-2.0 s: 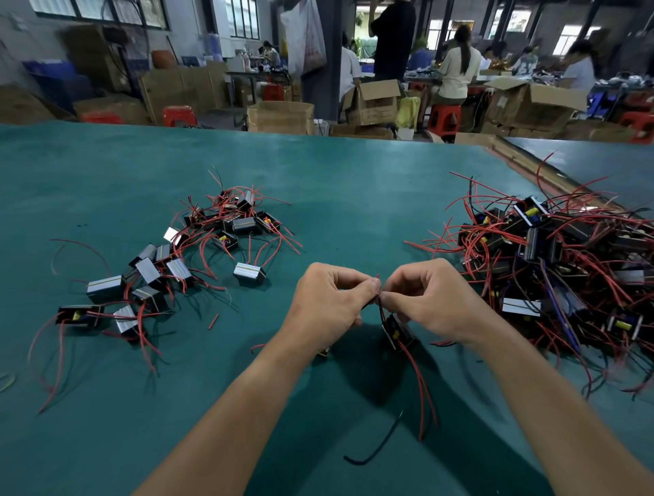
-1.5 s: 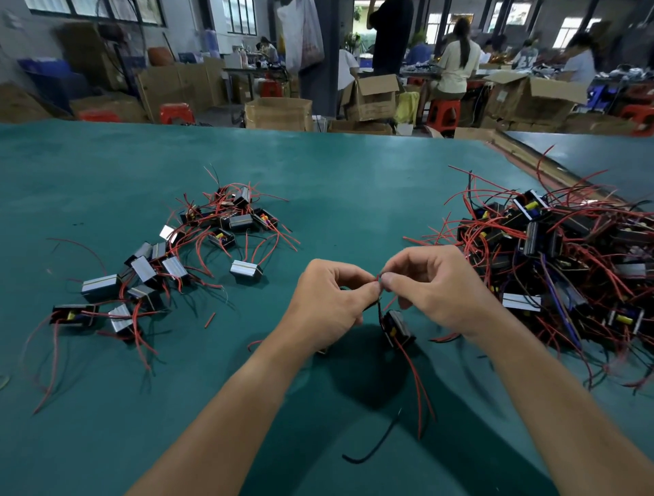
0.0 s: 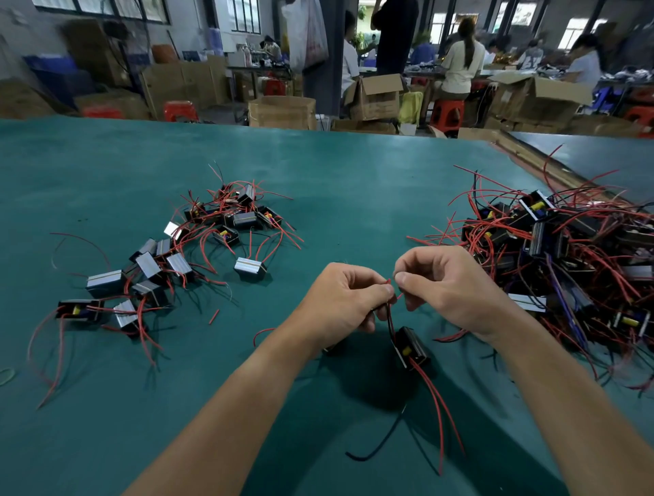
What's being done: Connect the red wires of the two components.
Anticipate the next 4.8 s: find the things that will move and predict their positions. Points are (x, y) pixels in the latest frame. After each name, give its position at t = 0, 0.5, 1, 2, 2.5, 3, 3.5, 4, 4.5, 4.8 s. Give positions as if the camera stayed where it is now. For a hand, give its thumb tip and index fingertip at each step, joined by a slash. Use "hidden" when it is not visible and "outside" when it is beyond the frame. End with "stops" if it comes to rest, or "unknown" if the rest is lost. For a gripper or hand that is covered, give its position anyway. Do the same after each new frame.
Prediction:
left hand: (390, 287)/(393, 303) (392, 300)/(396, 314) (392, 300)/(397, 314) (393, 303)/(386, 321) (394, 300)/(397, 311) (396, 299)/(395, 306) (383, 282)/(370, 281) (378, 286)/(392, 286) (386, 290)/(390, 291) (387, 293)/(387, 294)
right hand: (394, 275)/(397, 285) (389, 283)/(392, 288) (391, 283)/(396, 290) (391, 289)/(395, 303) (392, 286)/(394, 297) (404, 283)/(400, 295) (391, 286)/(395, 292) (390, 280)/(393, 286) (386, 281)/(393, 287) (392, 290)/(392, 294)

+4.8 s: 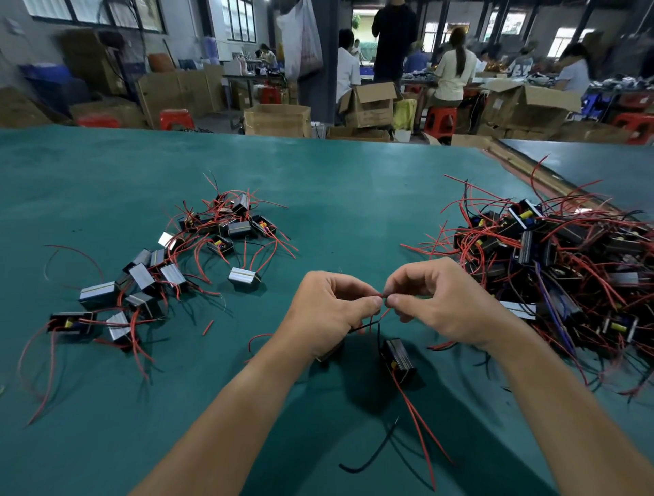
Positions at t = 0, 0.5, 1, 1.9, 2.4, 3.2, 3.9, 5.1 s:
black component with red wires: (398, 360) (396, 360) (394, 359) (397, 362) (393, 371) (390, 375) (383, 382) (378, 384)
left hand: (379, 302)/(380, 303) (385, 313)/(383, 314) (397, 318)/(386, 324) (381, 305)/(383, 311) (381, 302)/(383, 313) (381, 308)/(385, 313) (392, 335)/(391, 337) (385, 310)/(386, 317)
right hand: (385, 299)/(385, 303) (380, 316)/(388, 311) (375, 314)/(390, 316) (386, 299)/(392, 308) (383, 297)/(385, 300) (394, 314)/(385, 307) (388, 332)/(389, 324) (387, 306)/(383, 309)

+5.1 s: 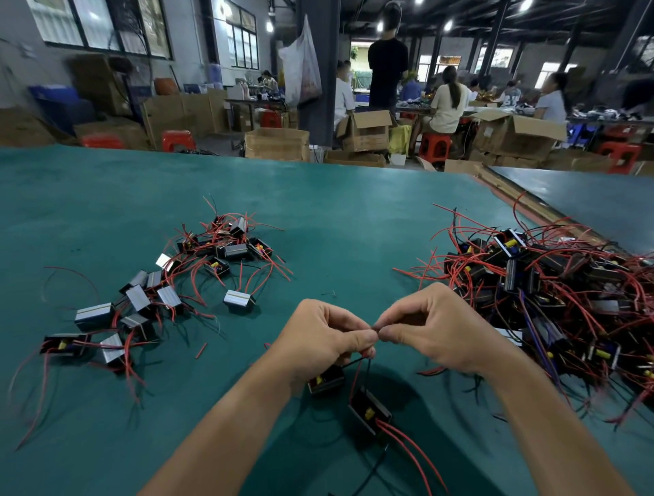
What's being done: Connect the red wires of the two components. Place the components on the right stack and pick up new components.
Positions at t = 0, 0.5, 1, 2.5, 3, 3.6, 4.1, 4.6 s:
black component with red wires: (369, 411) (366, 411) (423, 282) hidden hidden hidden hidden hidden
black component with red wires: (325, 380) (387, 310) (439, 250) hidden hidden hidden hidden hidden
black component with red wires: (139, 299) (139, 299) (139, 299) hidden (183, 263) (352, 314) (318, 323) (313, 309)
black component with red wires: (170, 299) (170, 299) (170, 299) hidden hidden (379, 340) (380, 326) (371, 351)
black and silver component with red wires: (134, 282) (134, 282) (134, 282) hidden hidden hidden (361, 282) (333, 295)
left hand: (376, 336)/(377, 343) (384, 342)/(382, 343) (334, 298)/(337, 302) (173, 300)/(160, 289) (174, 252)/(177, 245) (345, 302)/(353, 297) (312, 312)/(324, 309) (315, 297)/(326, 295)
right hand: (378, 332)/(374, 336) (385, 341)/(390, 346) (488, 249)/(483, 257) (358, 338)/(360, 345) (356, 337)/(359, 345) (366, 309)/(365, 315) (374, 320)/(361, 305) (361, 344)/(342, 329)

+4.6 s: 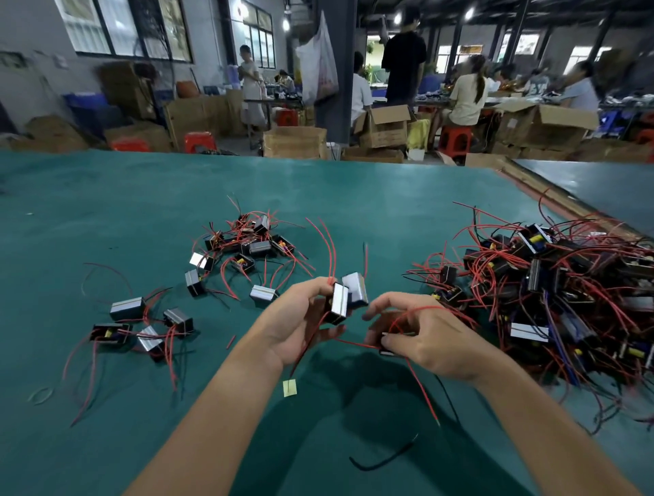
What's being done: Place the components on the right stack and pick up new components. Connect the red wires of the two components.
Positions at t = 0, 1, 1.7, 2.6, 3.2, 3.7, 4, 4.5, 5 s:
black component with red wires: (337, 303) (350, 321) (305, 290) (348, 339) (344, 335) (351, 338) (345, 348) hidden hidden
black component with red wires: (392, 345) (403, 349) (411, 348) (411, 363) (388, 347) (399, 342) (406, 339) (404, 342) (405, 353)
black and silver component with red wires: (355, 290) hidden (252, 278) stops
left hand: (337, 293)/(349, 290) (357, 314)/(357, 306) (300, 280)/(305, 276) (347, 317)/(342, 324) (341, 307)/(328, 307) (350, 324)/(365, 331) (336, 361)/(371, 350) (328, 345)/(365, 341) (315, 336)/(350, 330)
right hand: (383, 338)/(365, 323) (384, 328)/(371, 329) (395, 327)/(382, 319) (398, 344)/(386, 338) (397, 313)/(413, 319) (371, 350)/(380, 350) (400, 317)/(401, 324) (389, 316)/(393, 319) (387, 321)/(399, 332)

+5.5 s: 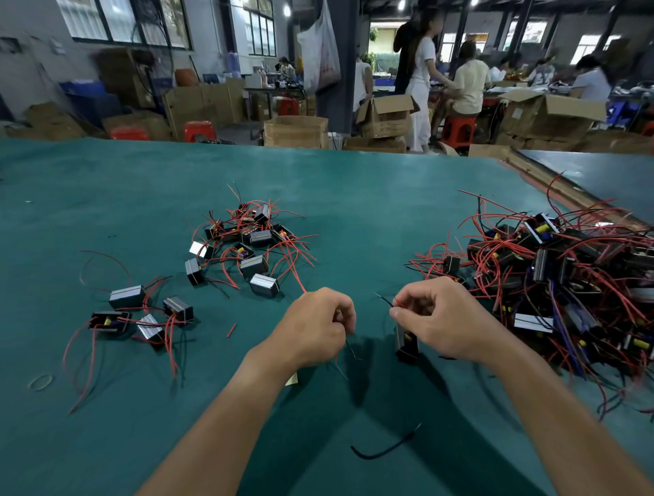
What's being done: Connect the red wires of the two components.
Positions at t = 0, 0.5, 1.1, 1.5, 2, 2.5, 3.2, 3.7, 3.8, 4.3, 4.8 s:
left hand: (326, 328)/(347, 335) (345, 327)/(363, 323) (339, 335)/(365, 321) (366, 327)/(365, 324) (348, 301)/(356, 306) (335, 293)/(346, 289) (335, 298)/(336, 300) (344, 312)/(339, 314) (346, 320)/(345, 324) (373, 298)/(360, 313) (382, 322)/(356, 343)
right hand: (388, 309)/(402, 323) (400, 304)/(393, 294) (394, 306)/(399, 313) (399, 301)/(399, 295) (399, 298)/(395, 294) (397, 301)/(394, 299) (397, 303)/(395, 301) (400, 313)/(375, 298) (401, 312)/(375, 296) (394, 301)/(374, 291) (392, 295)/(375, 294)

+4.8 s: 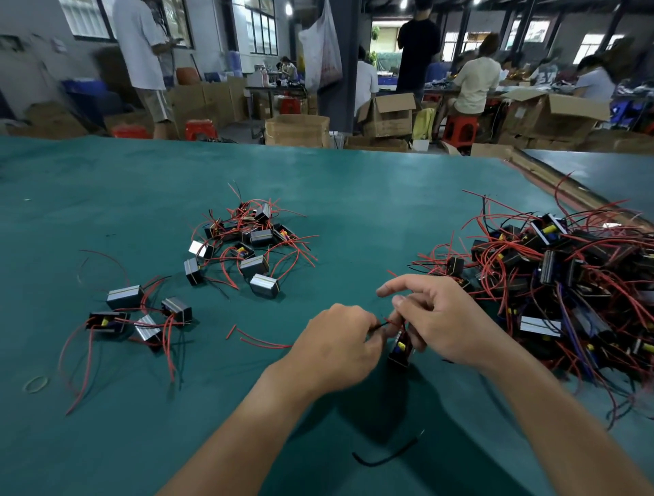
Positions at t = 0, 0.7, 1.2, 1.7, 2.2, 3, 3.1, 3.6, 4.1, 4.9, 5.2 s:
black component with red wires: (402, 349) (403, 348) (402, 347) (403, 352) (401, 352) (429, 370) (433, 368) (409, 360) (401, 360) (403, 363) (406, 365)
left hand: (384, 324)/(357, 345) (375, 313)/(381, 313) (380, 321)/(378, 299) (372, 306)/(377, 322) (388, 313)/(388, 302) (378, 303)/(376, 318) (377, 306)/(376, 319) (377, 300)/(391, 297) (377, 305)/(405, 283) (396, 315)/(390, 324) (392, 313)/(401, 319)
right hand: (395, 296)/(378, 296) (396, 298)/(386, 310) (401, 297)/(392, 303) (396, 336)/(400, 312) (404, 310)/(404, 304) (397, 291)/(397, 308) (399, 288)/(406, 313) (397, 301)/(399, 309) (397, 301)/(395, 319) (392, 304)/(393, 305) (396, 303)/(391, 297)

